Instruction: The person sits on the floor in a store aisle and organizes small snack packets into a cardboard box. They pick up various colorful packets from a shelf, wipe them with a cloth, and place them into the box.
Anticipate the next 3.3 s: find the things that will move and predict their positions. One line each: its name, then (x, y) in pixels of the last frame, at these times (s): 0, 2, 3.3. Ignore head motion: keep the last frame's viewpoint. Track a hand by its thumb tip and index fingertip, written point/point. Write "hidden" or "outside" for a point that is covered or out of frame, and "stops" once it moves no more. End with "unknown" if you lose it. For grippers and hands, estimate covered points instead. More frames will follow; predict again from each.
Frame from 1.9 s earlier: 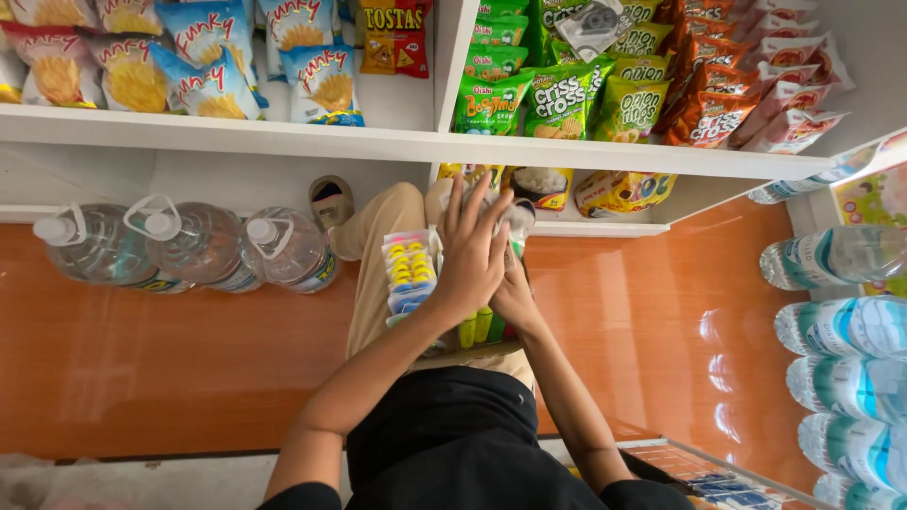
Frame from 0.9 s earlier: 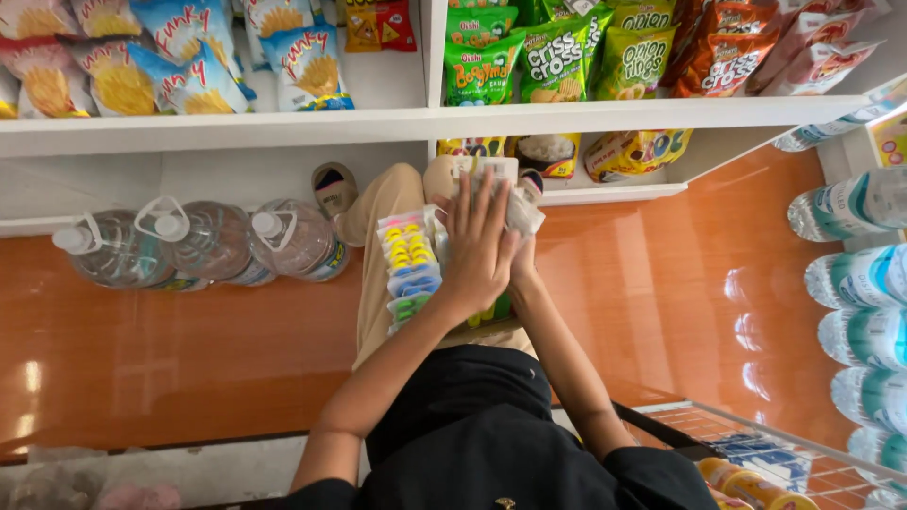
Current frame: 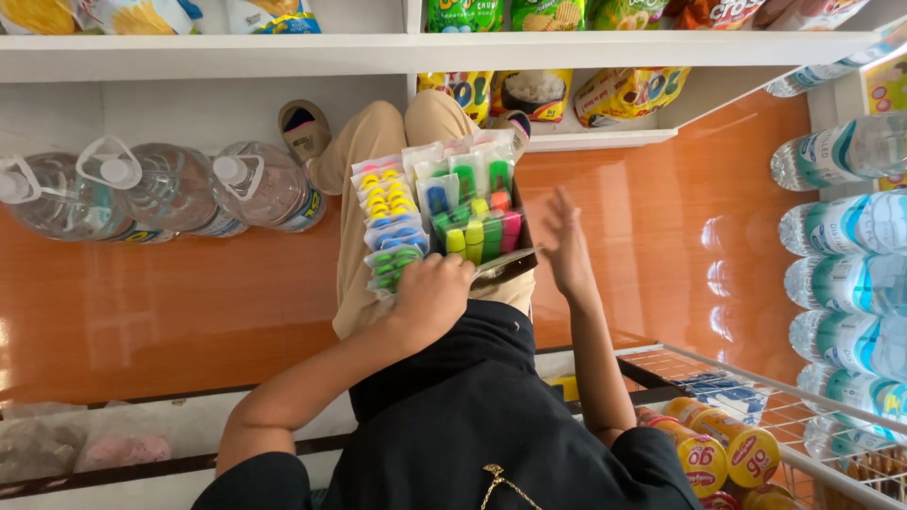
grey and white correction tape pack: hidden outside (531, 149)
right hand: (575, 205)/(560, 183) outside (559, 135)/(498, 87)

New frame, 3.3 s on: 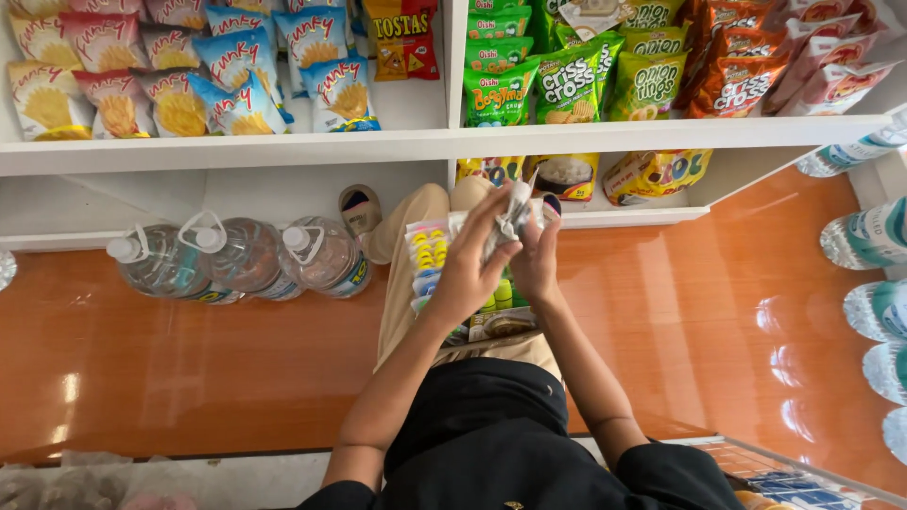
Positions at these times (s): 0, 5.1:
gold 6M correction tape pack: (592, 14) (587, 44)
left hand: (520, 236)/(518, 193) (567, 77)/(556, 60)

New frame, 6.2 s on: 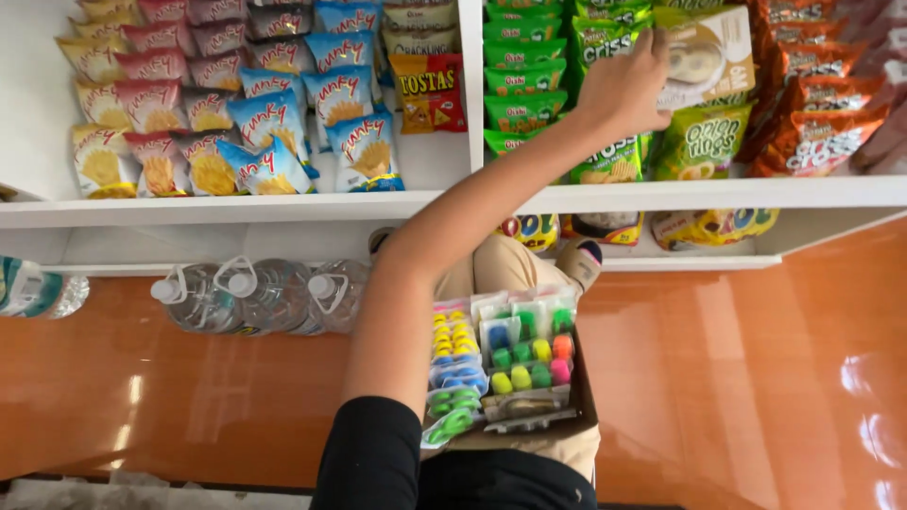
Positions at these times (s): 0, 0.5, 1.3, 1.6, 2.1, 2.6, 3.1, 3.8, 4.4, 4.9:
grey wiping cloth: hidden hidden hidden (444, 240) (461, 279) (477, 313) (476, 287) (475, 254) hidden hidden
gold 6M correction tape pack: (700, 60) (648, 120) (519, 280) (505, 270) (494, 273) (499, 242) (502, 236) (512, 229) (501, 333) (498, 341)
left hand: (662, 111)/(652, 28) (617, 169)/(609, 83) (470, 300)/(495, 233) (459, 242)/(440, 205) (468, 210)/(474, 191) (499, 315)/(494, 292) (496, 243)/(487, 200) (480, 278)/(488, 252) (468, 329)/(468, 331) (484, 356)/(482, 367)

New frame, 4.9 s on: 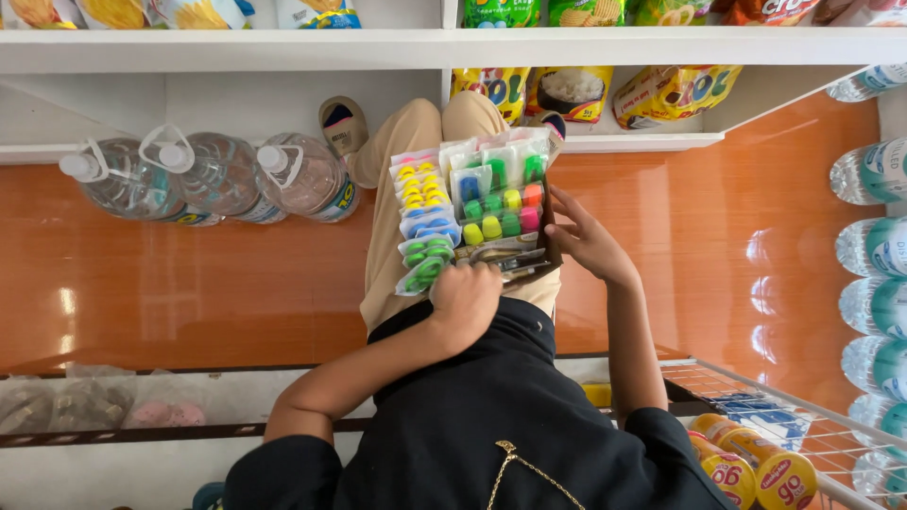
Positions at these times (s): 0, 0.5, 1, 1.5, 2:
cardboard box of stationery: (475, 215) (479, 210) (475, 236) (461, 188) (383, 176)
grey wiping cloth: hidden (442, 289) (401, 311) (377, 286) (317, 309)
left hand: (484, 273)/(482, 284) (498, 280)/(485, 264) (412, 255)/(407, 240) (396, 286)/(366, 195) (344, 304)/(318, 203)
right hand: (546, 224)/(548, 181) (541, 209)/(543, 176) (555, 217)/(543, 178) (556, 176)/(533, 161) (504, 166)/(487, 108)

